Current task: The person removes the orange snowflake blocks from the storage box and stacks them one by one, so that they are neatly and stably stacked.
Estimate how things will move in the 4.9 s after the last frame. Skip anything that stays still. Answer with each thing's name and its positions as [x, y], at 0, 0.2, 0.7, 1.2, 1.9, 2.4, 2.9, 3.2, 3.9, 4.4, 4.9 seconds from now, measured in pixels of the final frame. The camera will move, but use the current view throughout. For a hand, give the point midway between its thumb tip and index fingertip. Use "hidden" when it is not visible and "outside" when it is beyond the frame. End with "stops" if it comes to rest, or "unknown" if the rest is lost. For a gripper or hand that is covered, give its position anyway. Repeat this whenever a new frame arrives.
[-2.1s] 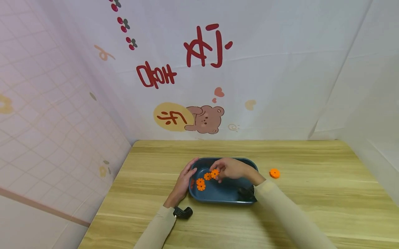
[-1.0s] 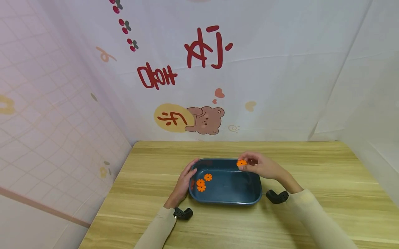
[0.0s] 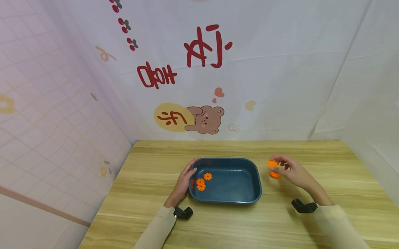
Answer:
orange snowflake block: [273, 164] [276, 165] [276, 169] [275, 170] stops
right hand: [272, 166] [276, 168] [276, 172] [275, 174] [274, 174] [274, 174] [275, 172] [270, 165] [228, 163] [210, 175] [207, 178]

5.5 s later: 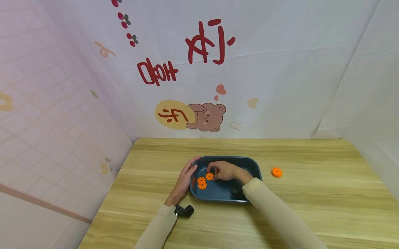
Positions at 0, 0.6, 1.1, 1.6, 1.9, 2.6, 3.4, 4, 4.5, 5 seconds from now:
orange snowflake block: [209, 176] [212, 179] [213, 177] [216, 169] [220, 167] [235, 163] [262, 161] [276, 164] [278, 168] [277, 169]
right hand: [210, 178] [212, 181] [213, 178] [215, 169] [219, 168] [234, 166] [261, 164] [276, 167] [278, 171] [278, 172]

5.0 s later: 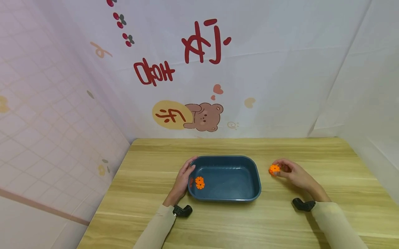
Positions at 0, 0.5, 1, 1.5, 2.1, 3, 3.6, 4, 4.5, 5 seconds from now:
right hand: [275, 171] [274, 171] [273, 171] [274, 172] [275, 171] [247, 154] [212, 169] [202, 178] [198, 180] [199, 182]

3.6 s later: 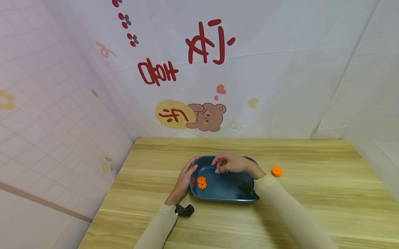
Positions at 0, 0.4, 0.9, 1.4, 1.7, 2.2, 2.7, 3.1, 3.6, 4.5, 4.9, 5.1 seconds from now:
orange snowflake block: [201, 180] [201, 180] [201, 180] [201, 180] [202, 180] [203, 181] [207, 177] [213, 174] [221, 172] [233, 167] [245, 163] [253, 162]
right hand: [214, 170] [204, 178] [200, 180] [201, 181] [202, 182] [204, 183] [206, 178] [212, 176] [220, 176] [233, 172] [245, 167] [253, 166]

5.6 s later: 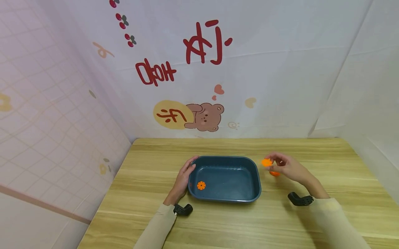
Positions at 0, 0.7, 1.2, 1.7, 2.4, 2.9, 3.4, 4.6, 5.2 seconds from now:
orange snowflake block: [267, 163] [276, 166] [275, 167] stops
right hand: [268, 166] [277, 168] [276, 170] [275, 170] [276, 171] [276, 169] [259, 157] [202, 176] [200, 186]

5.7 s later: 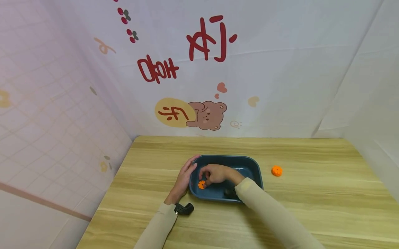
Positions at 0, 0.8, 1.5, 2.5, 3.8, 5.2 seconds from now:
orange snowflake block: [202, 185] [204, 187] [204, 186] [223, 167] [242, 160] [279, 165]
right hand: [202, 185] [204, 187] [207, 185] [222, 168] [243, 164] [280, 167]

